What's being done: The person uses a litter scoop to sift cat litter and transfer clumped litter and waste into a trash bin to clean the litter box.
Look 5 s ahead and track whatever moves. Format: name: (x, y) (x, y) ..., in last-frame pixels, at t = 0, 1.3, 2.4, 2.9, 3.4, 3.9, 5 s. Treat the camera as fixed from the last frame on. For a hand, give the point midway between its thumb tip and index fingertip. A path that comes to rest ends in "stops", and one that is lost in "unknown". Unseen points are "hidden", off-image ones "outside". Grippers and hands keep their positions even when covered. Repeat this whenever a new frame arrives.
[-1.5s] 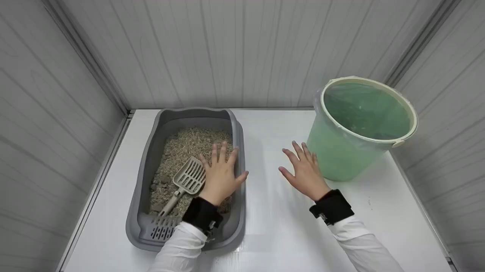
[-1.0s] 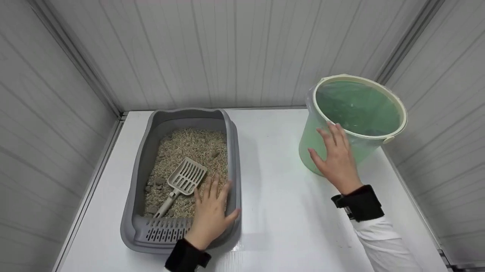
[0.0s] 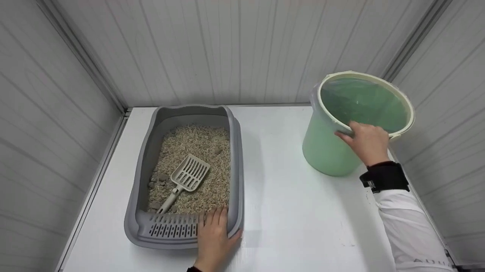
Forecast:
green trash bin with liner: (356, 124) (351, 130) (335, 145) (331, 152) stops
left hand: (231, 217) (231, 217) (231, 217) (231, 217) (231, 217) (224, 208) (174, 191)
right hand: (344, 135) (337, 144) (321, 169) (316, 180) (317, 180) (313, 179) (246, 222)

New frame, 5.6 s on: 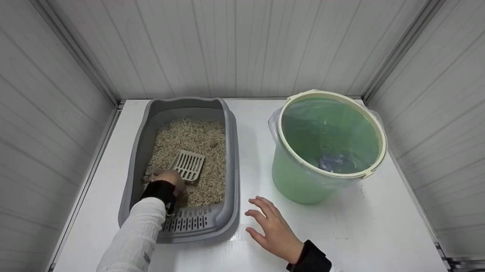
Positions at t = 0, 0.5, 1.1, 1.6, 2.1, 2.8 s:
beige slotted litter scoop: (184, 172) (195, 169) (182, 188) (174, 196) (161, 193) (164, 166)
left hand: (177, 189) (186, 180) (166, 200) (157, 202) (151, 191) (157, 171)
right hand: (244, 220) (235, 225) (220, 228) stops

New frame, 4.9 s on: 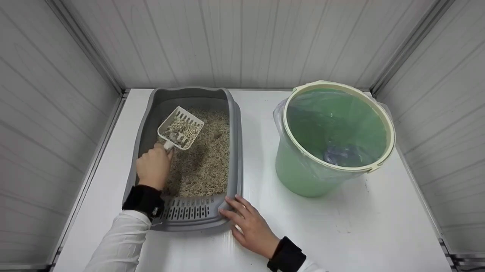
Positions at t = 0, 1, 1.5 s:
beige slotted litter scoop: (177, 134) (183, 145) (185, 147)
left hand: (165, 152) (176, 162) (179, 165)

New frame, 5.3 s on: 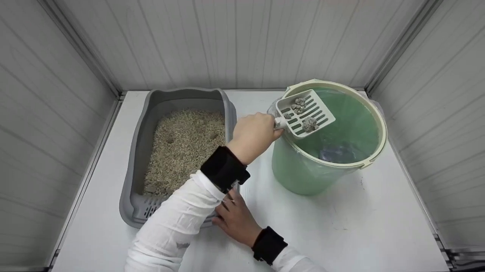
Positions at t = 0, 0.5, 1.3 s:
beige slotted litter scoop: (297, 117) (306, 114) (289, 101)
left hand: (273, 129) (278, 111) (255, 110)

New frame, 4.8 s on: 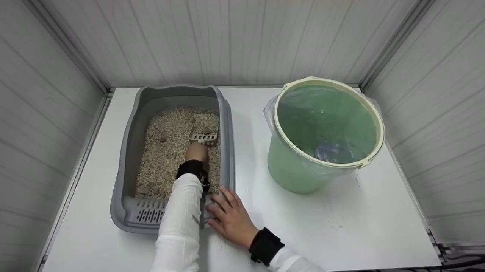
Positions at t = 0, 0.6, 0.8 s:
beige slotted litter scoop: (202, 136) (196, 127) hidden
left hand: (202, 153) (194, 141) unknown

